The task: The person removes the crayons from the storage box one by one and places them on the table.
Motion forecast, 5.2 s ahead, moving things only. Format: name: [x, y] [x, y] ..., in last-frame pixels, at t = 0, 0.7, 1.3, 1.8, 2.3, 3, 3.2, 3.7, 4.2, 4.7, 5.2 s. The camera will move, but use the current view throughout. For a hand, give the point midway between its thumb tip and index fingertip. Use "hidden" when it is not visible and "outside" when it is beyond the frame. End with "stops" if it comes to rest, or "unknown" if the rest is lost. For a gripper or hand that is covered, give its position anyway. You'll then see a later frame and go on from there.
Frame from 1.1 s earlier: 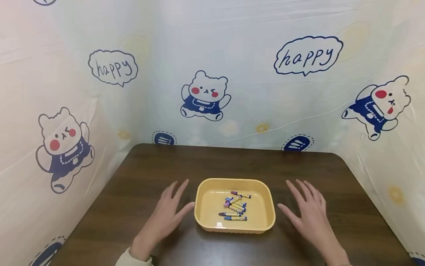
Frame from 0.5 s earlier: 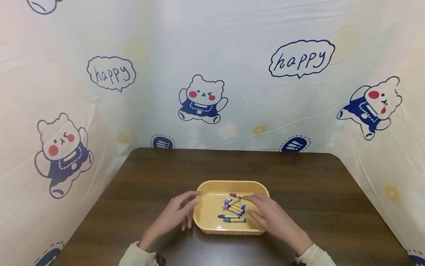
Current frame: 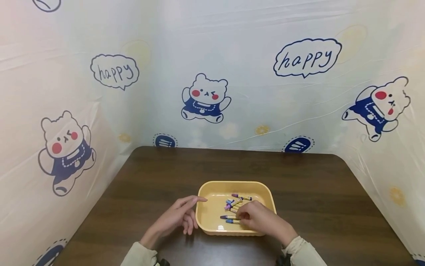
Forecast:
blue crayon with yellow wrapper: [236, 222] [237, 222] [242, 217] [248, 208] [262, 202] [299, 200] [302, 203] [302, 213] stops
right hand: [233, 221] [238, 224] [243, 220] [249, 213] [262, 209] [296, 207] [299, 211] [299, 220] [296, 215] [268, 203] [234, 199]

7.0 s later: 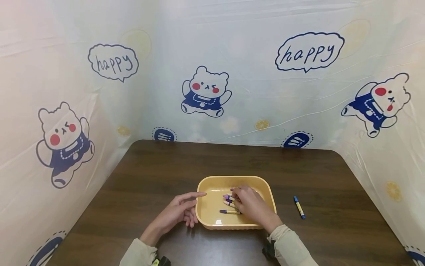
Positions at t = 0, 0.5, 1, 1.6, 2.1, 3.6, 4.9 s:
light purple crayon with yellow wrapper: [232, 199] [234, 197] [238, 193] [259, 191] [284, 187] [294, 208] [294, 210]
right hand: [228, 200] [229, 198] [233, 195] [254, 194] [279, 190] [288, 209] [282, 192]

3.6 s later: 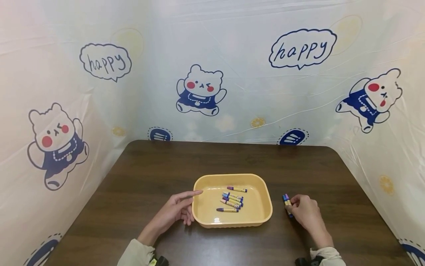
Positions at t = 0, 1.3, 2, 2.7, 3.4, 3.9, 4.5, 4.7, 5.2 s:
right hand: [284, 206] [278, 189] [253, 179] [235, 184] [232, 194] [232, 196] [233, 196] [233, 194] [234, 190]

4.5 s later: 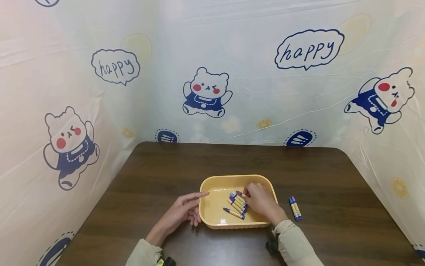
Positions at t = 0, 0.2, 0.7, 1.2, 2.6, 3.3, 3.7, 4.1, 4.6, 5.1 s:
dark magenta crayon with yellow wrapper: [244, 196] [245, 194] [246, 190] [252, 188] [300, 198] [299, 206] stops
right hand: [239, 197] [239, 196] [240, 192] [246, 190] [294, 200] [294, 206] [291, 206] [291, 204] [289, 193] [271, 183]

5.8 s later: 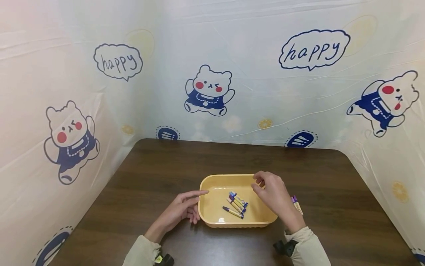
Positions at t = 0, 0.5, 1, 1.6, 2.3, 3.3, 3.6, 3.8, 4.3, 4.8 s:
white crayon with pale wrapper: [241, 198] [241, 198] [241, 198] [241, 199] [244, 198] [257, 184] [263, 181] [266, 184] [303, 189] [302, 205]
right hand: [247, 183] [241, 189] [236, 197] [237, 200] [238, 200] [251, 187] [258, 185] [261, 188] [297, 192] [299, 207]

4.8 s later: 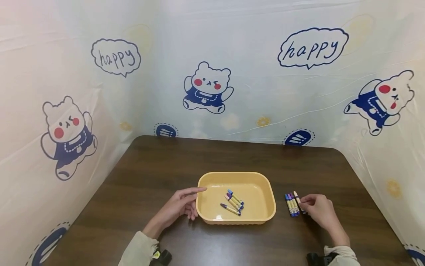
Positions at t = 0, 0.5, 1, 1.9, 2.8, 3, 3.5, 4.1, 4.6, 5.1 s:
right hand: [296, 204] [291, 209] [291, 207] [280, 196] [244, 186] [235, 188] [229, 196] [229, 197] [231, 199] [233, 201]

